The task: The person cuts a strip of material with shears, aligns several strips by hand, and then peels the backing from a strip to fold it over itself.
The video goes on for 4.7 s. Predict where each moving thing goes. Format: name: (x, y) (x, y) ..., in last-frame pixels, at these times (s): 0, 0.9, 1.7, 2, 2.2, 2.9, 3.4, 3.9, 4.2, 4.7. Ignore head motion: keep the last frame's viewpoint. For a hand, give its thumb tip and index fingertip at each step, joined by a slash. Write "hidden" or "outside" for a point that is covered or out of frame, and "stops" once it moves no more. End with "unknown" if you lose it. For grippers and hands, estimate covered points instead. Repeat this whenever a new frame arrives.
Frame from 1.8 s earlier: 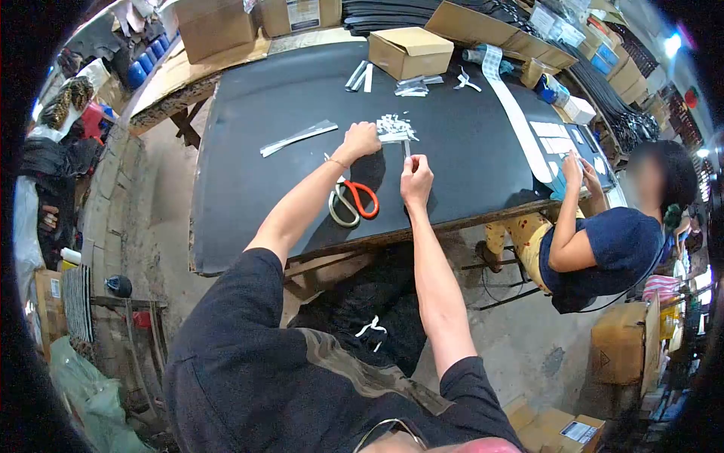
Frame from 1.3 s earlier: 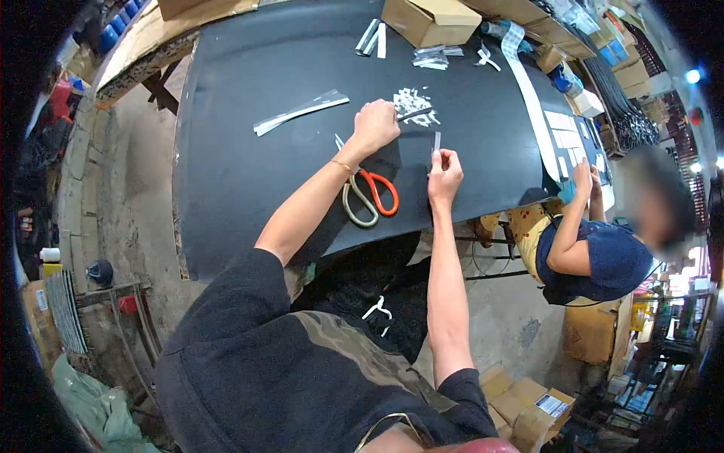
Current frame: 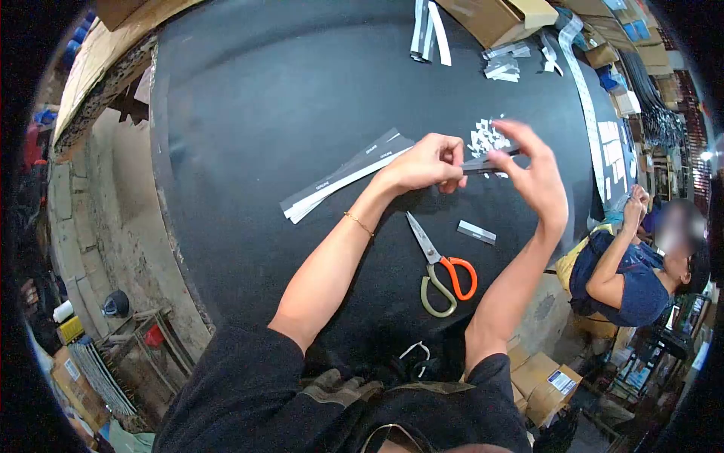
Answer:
stack of black and white label strips: (484, 163) (460, 146) (458, 163) (460, 163) (459, 165) (453, 166) (453, 166) (460, 167) (483, 161) (488, 167)
left hand: (460, 179)/(456, 172) (461, 136)/(459, 132) (465, 145)/(466, 143) (465, 148)/(468, 140) (464, 149)/(466, 138) (461, 141)/(466, 140) (461, 145)/(467, 144) (464, 148)/(470, 145) (475, 169)/(478, 166) (477, 171)/(477, 171)
right hand: (497, 153)/(500, 126) (488, 134)/(491, 121) (473, 137)/(472, 122) (479, 136)/(478, 122) (477, 137)/(476, 124) (474, 137)/(472, 125) (477, 141)/(480, 131) (481, 142)/(484, 134) (502, 137)/(509, 132) (507, 142)/(512, 134)

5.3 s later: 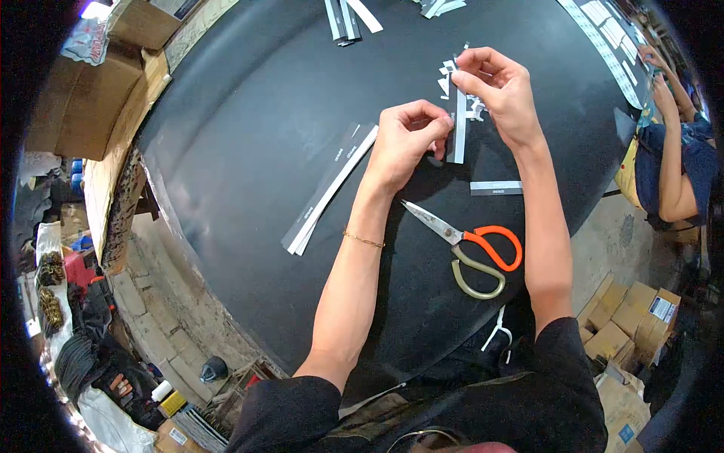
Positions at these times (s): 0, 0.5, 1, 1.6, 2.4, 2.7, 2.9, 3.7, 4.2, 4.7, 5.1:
stack of black and white label strips: (457, 116) (453, 112) (451, 111) (453, 109) (464, 112) (463, 110) (463, 110) (464, 111) (463, 116) (448, 94) (437, 92)
single short black and gray label strip: (497, 188) (497, 188) (499, 184) (508, 162) (472, 114) (470, 112) (471, 112) (471, 114) (470, 115) (457, 94) (447, 92)
right hand: (457, 78)/(456, 65) (515, 142)/(513, 118) (511, 191)/(510, 181) (513, 178)/(514, 172) (468, 116)/(472, 122) (469, 117)/(474, 124) unknown

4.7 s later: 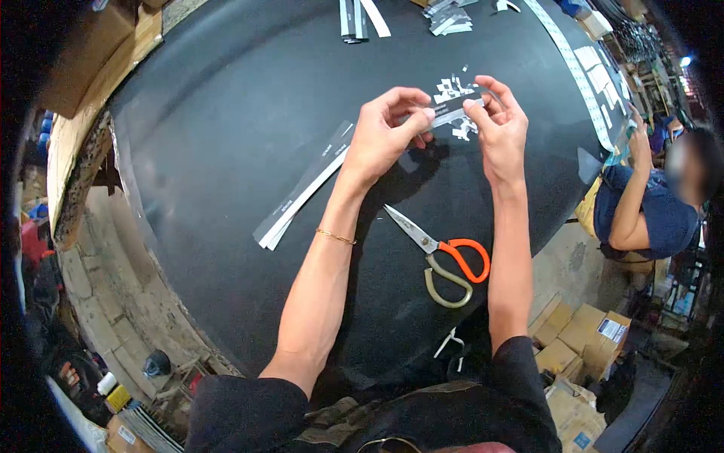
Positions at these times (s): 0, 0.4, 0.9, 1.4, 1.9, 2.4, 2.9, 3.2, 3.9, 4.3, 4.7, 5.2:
stack of black and white label strips: (451, 111) (441, 108) (438, 111) (435, 112) (437, 108) (420, 106) (415, 105) stops
single short black and gray label strip: (451, 112) (441, 109) (438, 112) (435, 113) (437, 109) (421, 108) (416, 106) stops
left hand: (431, 115)/(430, 108) (410, 103)/(410, 98) (408, 104)/(407, 98) (403, 101)/(403, 96) (409, 96)/(404, 86) (438, 114)/(438, 122) stops
right hand: (464, 104)/(473, 79) (465, 107)/(474, 88) (463, 111)/(468, 95) (459, 116)/(462, 102) (463, 114)/(464, 100) (452, 115)/(453, 99) (452, 118)/(455, 100) (450, 119)/(452, 103) stops

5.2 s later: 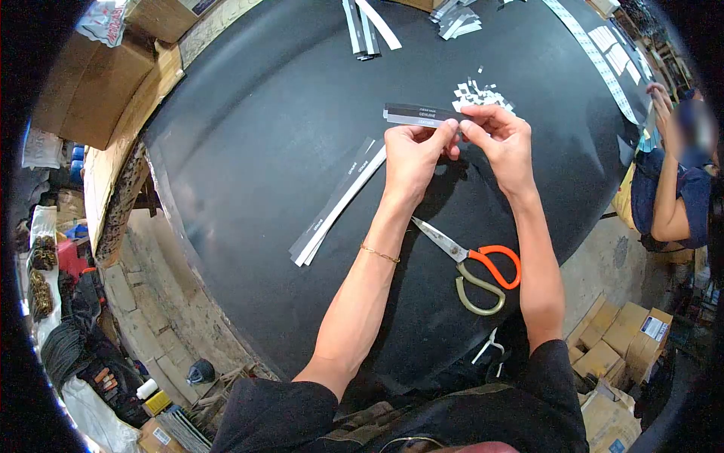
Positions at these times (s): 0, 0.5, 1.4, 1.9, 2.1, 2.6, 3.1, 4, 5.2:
shears with orange and olive handles: hidden hidden (483, 255) (468, 156) (427, 126) (426, 173) (452, 166) (454, 165) (453, 159)
stack of black and white label strips: (428, 116) (424, 116) (407, 116) (375, 104) (330, 103) (335, 83) (381, 87) (384, 91) (387, 93)
single short black and gray label strip: (429, 117) (424, 116) (407, 116) (375, 104) (330, 103) (336, 83) (382, 87) (385, 91) (388, 93)
left hand: (452, 122)/(455, 130) (452, 122)/(454, 132) (437, 113)/(438, 122) (404, 98)/(408, 106) (358, 89)/(363, 97) (386, 77)/(393, 82) (431, 87)/(433, 97) (429, 88)/(438, 103) (430, 90)/(436, 104)
right hand: (465, 126)/(462, 112) (476, 125)/(475, 106) (494, 287)/(498, 247) (449, 187)/(460, 145) (405, 153)/(419, 112) (409, 240)/(413, 139) (429, 215)/(433, 134) (423, 210)/(435, 140) (437, 208)/(440, 146)

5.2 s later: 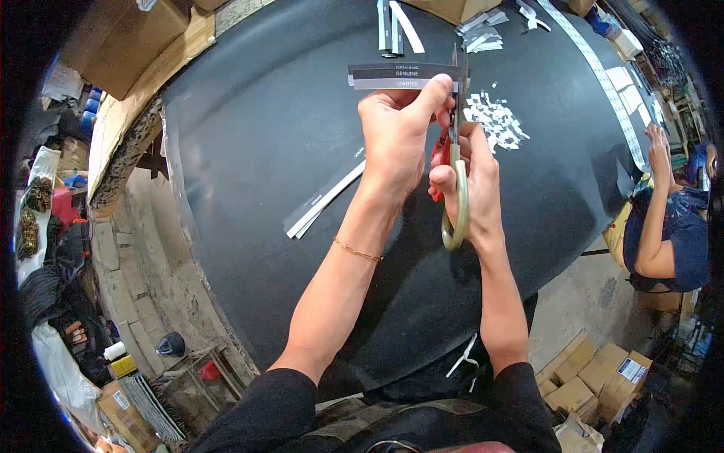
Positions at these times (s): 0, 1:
left hand: (444, 80)/(447, 94) (431, 86)/(433, 94)
right hand: (435, 178)/(445, 138) (431, 142)/(456, 141)

